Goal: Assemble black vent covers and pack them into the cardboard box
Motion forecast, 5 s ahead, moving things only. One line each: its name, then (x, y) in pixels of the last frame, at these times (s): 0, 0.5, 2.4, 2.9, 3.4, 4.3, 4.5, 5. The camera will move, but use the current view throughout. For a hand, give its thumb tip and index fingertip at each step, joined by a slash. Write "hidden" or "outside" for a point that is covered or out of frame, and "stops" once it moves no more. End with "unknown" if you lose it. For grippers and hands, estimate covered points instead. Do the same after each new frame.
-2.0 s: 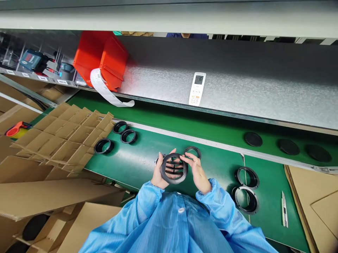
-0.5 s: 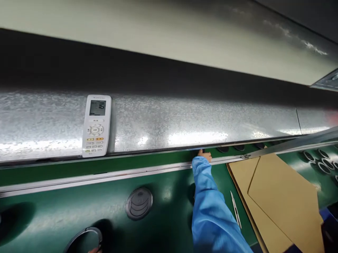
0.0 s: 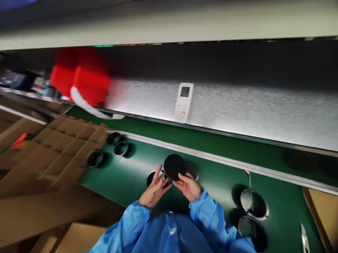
black round vent cover: (175, 167) (144, 205) (155, 172) stops
black round vent cover: (296, 160) (296, 160) (296, 160) (274, 152) (177, 181) (156, 216) (160, 214) (190, 206)
left hand: (162, 180)/(162, 169) (127, 193)/(146, 185) unknown
right hand: (179, 172)/(180, 173) (147, 204)/(146, 197) (258, 149)/(259, 150) (270, 146)/(265, 146) (179, 195)/(172, 199) (180, 207)/(163, 200) (180, 216)/(170, 196) (185, 224)/(196, 186)

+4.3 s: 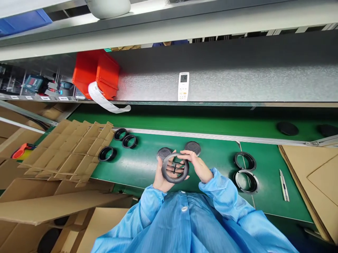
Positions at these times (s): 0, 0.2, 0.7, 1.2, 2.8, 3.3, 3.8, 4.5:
black round vent cover: (175, 168) (178, 168) (198, 165) (238, 154) (203, 145) stops
black round vent cover: (287, 129) (287, 129) (287, 129) (287, 129) hidden hidden (216, 119) (184, 158)
left hand: (160, 157)/(175, 153) (163, 156)/(177, 153) (188, 159)/(195, 160) (185, 168)/(185, 166) unknown
right hand: (192, 154)/(178, 157) (193, 162)/(183, 156) (196, 177)/(201, 150) (230, 160)/(241, 145) (259, 122)/(256, 123) (271, 117)/(267, 118) (222, 121)/(221, 126) (190, 153)/(183, 152)

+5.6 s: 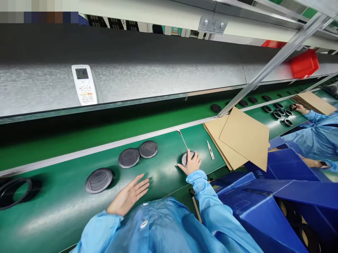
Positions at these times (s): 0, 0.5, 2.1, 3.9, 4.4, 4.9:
black round vent cover: (129, 157) (129, 157) (129, 157) (129, 157) (126, 173) outside
black round vent cover: (99, 181) (99, 181) outside hidden outside outside
black round vent cover: (148, 149) (148, 149) hidden (126, 164) (140, 170) (98, 221)
black round vent cover: (188, 159) (186, 158) outside hidden outside outside
left hand: (136, 179)/(143, 175) (125, 195)/(131, 190) outside unknown
right hand: (178, 165)/(188, 150) (181, 160)/(188, 149) outside (92, 190)/(94, 172) (135, 179)/(129, 160) outside/(61, 240)

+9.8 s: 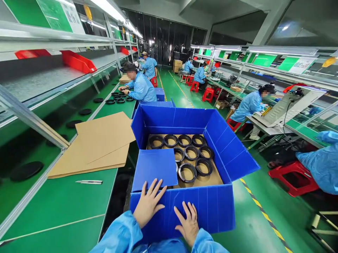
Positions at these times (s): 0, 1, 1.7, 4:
blue plastic box with flaps: (182, 165) (184, 165) (182, 165) (143, 184)
bunch of black vent rings: (187, 165) (187, 165) (173, 161) outside
left hand: (163, 201)/(168, 187) (111, 166)/(107, 168) (113, 174)/(104, 165) outside

